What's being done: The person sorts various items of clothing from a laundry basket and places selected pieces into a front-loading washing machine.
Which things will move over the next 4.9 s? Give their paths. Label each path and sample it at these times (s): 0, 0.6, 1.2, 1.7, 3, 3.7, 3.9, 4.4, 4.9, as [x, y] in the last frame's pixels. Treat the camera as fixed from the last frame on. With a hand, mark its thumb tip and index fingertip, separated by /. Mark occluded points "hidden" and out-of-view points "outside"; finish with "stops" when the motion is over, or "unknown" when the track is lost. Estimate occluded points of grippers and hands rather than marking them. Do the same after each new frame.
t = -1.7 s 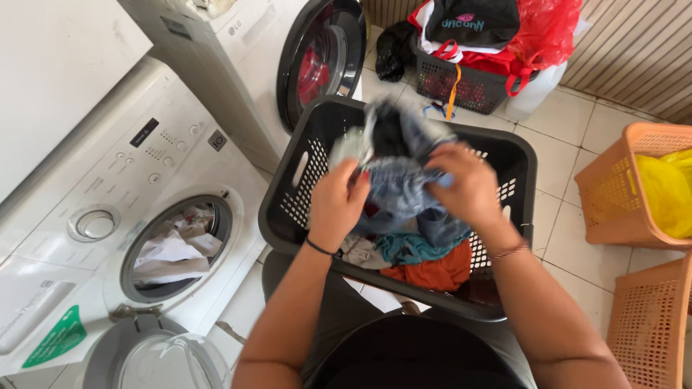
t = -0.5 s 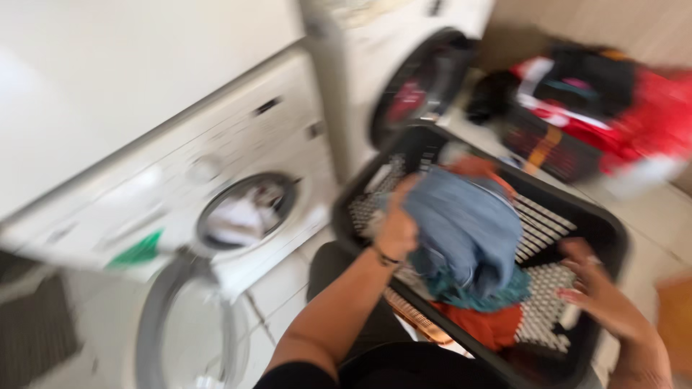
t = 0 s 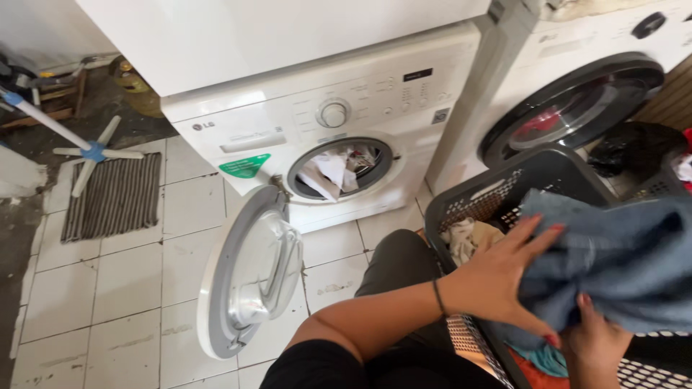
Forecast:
blue denim jeans: [611, 259] [358, 193] [339, 174] hidden [349, 170] stops
turquoise garment: [544, 359] [544, 359] [544, 359] [544, 359] [544, 359] [534, 321] [547, 319] [528, 297] [536, 311]
large black laundry basket: [562, 265] [533, 233] [521, 227] [524, 229] [572, 287] [555, 311] stops
left hand: [547, 338]/[552, 230] [363, 219]/[349, 201] [342, 175]/[328, 170] [317, 136]/[306, 133] [474, 275]/[488, 258] [482, 314]/[490, 288] [528, 328]/[538, 305] [543, 274]/[529, 247] [532, 311]/[536, 305]
right hand: [576, 300]/[591, 284] [449, 280]/[452, 231] [444, 313]/[454, 276] [444, 310]/[456, 280] outside/[499, 372] [568, 321]/[557, 322] [613, 324]/[593, 320] [552, 337]/[535, 322] [603, 348]/[581, 343]

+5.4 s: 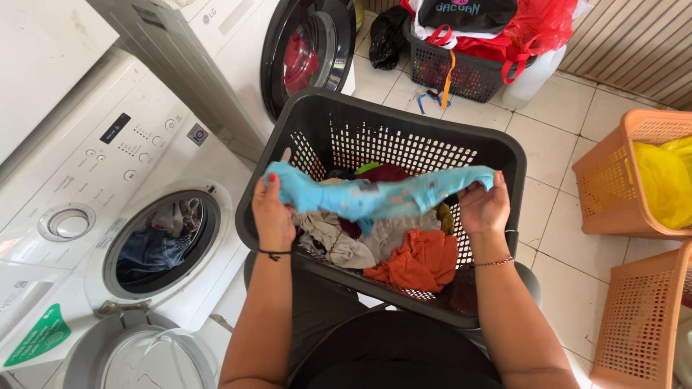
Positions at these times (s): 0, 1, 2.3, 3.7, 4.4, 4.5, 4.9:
turquoise garment: [378, 196] [374, 219] [367, 199] [382, 220] [384, 225] stops
left hand: [271, 176]/[278, 171] [373, 207]/[373, 196] [363, 201]/[370, 203] [366, 212]/[367, 206] [367, 215]/[370, 205] [363, 211]/[366, 205] [375, 226]/[372, 211]
right hand: [501, 170]/[488, 169] [405, 246]/[426, 243] [408, 204]/[404, 206] [410, 200]/[400, 200] [398, 222]/[396, 208] [400, 229]/[396, 208] [410, 209]/[401, 201]

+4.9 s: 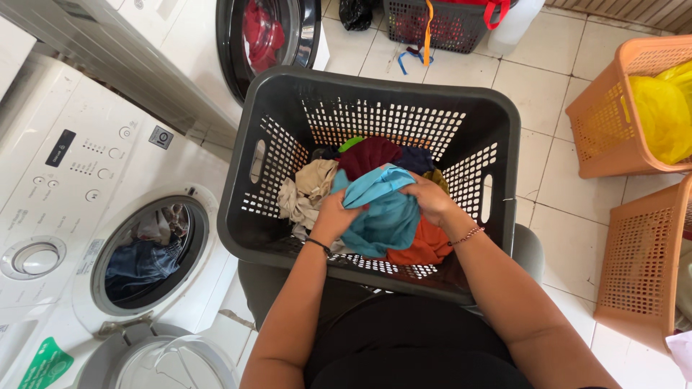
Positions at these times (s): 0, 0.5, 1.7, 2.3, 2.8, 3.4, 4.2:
turquoise garment: [379, 207] [379, 205] [360, 206] [360, 210] [374, 197] [360, 204] [378, 198]
left hand: [366, 208]/[361, 192] [364, 210]/[362, 185] [340, 198]/[328, 159] [352, 207]/[344, 162] [347, 194]/[329, 159] [327, 184]/[291, 174] [364, 204]/[362, 198]
right hand: [401, 185]/[391, 178] [392, 190]/[397, 183] [398, 192]/[401, 191] [373, 219]/[370, 217] [438, 154]/[442, 155] [394, 203]/[390, 197] [397, 193]/[395, 189]

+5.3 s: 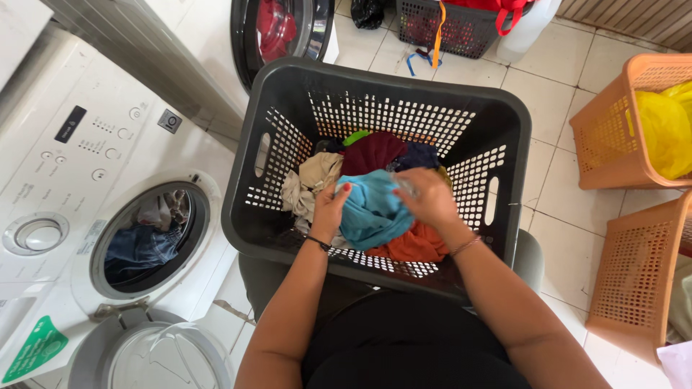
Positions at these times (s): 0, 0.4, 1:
left hand: [347, 184]/[354, 187] [358, 191]/[361, 189] [369, 212]/[371, 198]
right hand: [394, 189]/[399, 175] [410, 177]/[407, 181] [392, 190]/[391, 193]

